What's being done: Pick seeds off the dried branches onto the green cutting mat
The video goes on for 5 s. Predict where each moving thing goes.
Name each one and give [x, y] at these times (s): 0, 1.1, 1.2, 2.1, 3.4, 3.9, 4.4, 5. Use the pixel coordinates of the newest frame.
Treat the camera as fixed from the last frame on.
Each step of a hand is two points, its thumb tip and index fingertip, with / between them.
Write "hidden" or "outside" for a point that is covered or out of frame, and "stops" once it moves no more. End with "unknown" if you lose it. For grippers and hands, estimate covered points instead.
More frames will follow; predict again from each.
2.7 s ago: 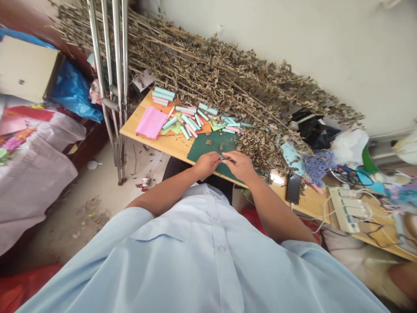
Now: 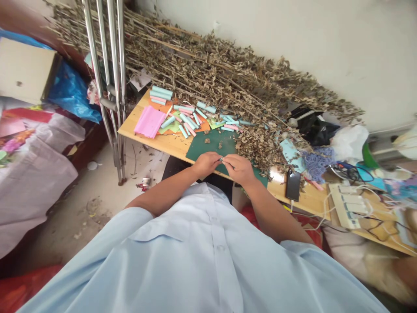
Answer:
light blue paper roll: [222, 159] [222, 159] [224, 159] [232, 165] [236, 165] [235, 164] [232, 168] [230, 168]
left hand: [221, 162]/[223, 162] [222, 163]/[223, 161] [222, 162]/[223, 160] [237, 164]/[231, 170] [240, 168]/[234, 171] [239, 169]/[232, 172] [239, 162]/[235, 168] [237, 161]/[235, 167]
right hand: [226, 163]/[221, 162] [225, 159]/[223, 157] [229, 158]/[229, 155] [226, 173]/[243, 154] [231, 173]/[247, 154] [230, 172]/[247, 153] [225, 176]/[243, 155] [223, 176]/[240, 155]

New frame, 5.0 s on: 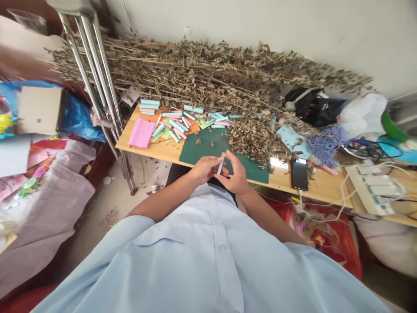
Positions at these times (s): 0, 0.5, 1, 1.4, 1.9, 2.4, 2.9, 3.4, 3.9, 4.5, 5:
light blue paper roll: [220, 166] [219, 168] [222, 164] [219, 165] [213, 166] [212, 164] [187, 145] [165, 129] [147, 115] stops
left hand: [225, 158]/[226, 165] [226, 159]/[225, 165] [225, 172]/[225, 172] [223, 169]/[223, 170] [216, 165]/[216, 169] [214, 163]/[214, 167] [167, 127]/[166, 127] [142, 117]/[145, 115] [136, 120]/[141, 118] [141, 120]/[146, 113] [130, 115]/[133, 112]
right hand: [216, 175]/[228, 152] [214, 176]/[227, 153] [219, 174]/[230, 153] [215, 176]/[227, 154] [209, 174]/[218, 153] [208, 173]/[216, 153] [215, 165]/[223, 150] [215, 164]/[221, 151] [215, 165]/[219, 153] stops

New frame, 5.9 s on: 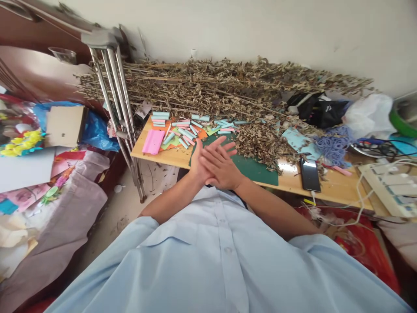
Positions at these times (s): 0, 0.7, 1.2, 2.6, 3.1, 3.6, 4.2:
left hand: [212, 146]/[220, 140] [216, 147]/[226, 138] [232, 152]/[235, 134] [197, 155]/[199, 156] [194, 152]/[196, 152] [186, 157]/[188, 157] [193, 183]/[195, 185]
right hand: [215, 181]/[210, 156] [214, 160]/[211, 140] [209, 170]/[209, 141] [278, 275]/[277, 289] unknown

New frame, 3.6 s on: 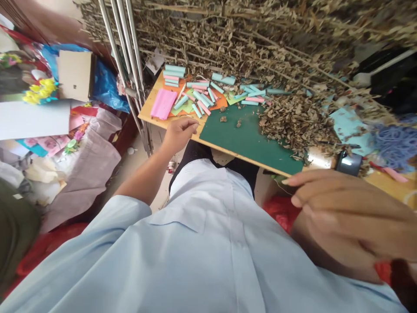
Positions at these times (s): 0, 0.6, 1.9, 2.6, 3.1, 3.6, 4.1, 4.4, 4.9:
left hand: [197, 126]/[199, 127] [201, 157]/[202, 159] [225, 121]/[222, 118] [222, 119]/[223, 118] [222, 120]/[224, 120] [221, 120]/[223, 119] [222, 121]/[224, 120] [222, 121]/[224, 121] [226, 125]/[228, 123]

